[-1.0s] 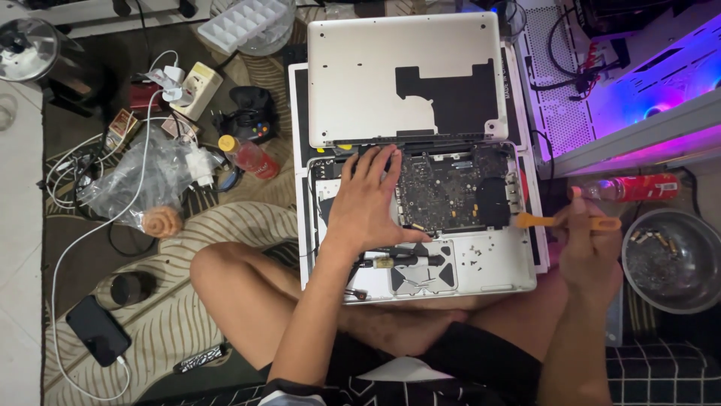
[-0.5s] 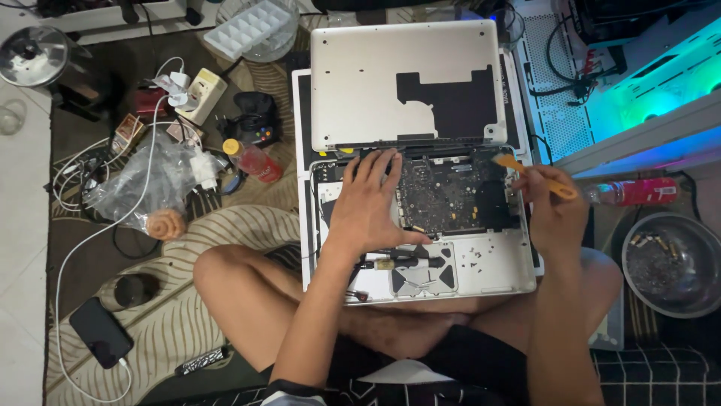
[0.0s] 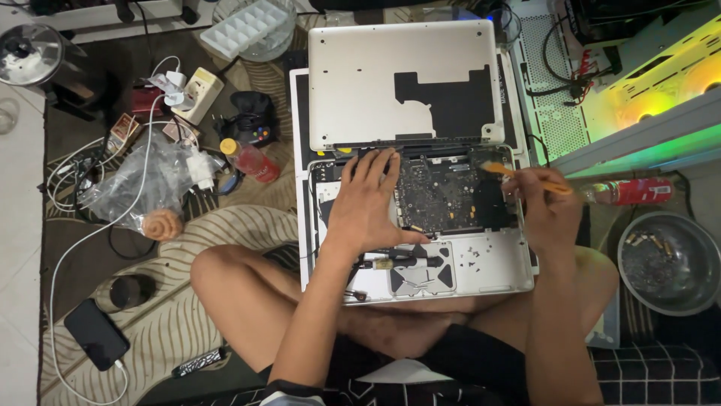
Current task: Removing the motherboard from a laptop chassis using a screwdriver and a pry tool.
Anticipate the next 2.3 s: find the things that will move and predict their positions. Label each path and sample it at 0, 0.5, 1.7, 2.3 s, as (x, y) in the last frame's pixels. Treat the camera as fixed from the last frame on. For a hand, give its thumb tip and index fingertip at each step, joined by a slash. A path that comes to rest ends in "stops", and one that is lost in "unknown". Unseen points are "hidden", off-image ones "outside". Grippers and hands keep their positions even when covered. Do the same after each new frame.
small orange-handled brush: (526, 178) (498, 190) (499, 199) (521, 199)
right hand: (523, 170)/(515, 178) (494, 185)/(482, 192) (500, 188)/(486, 202) (529, 182)/(510, 202)

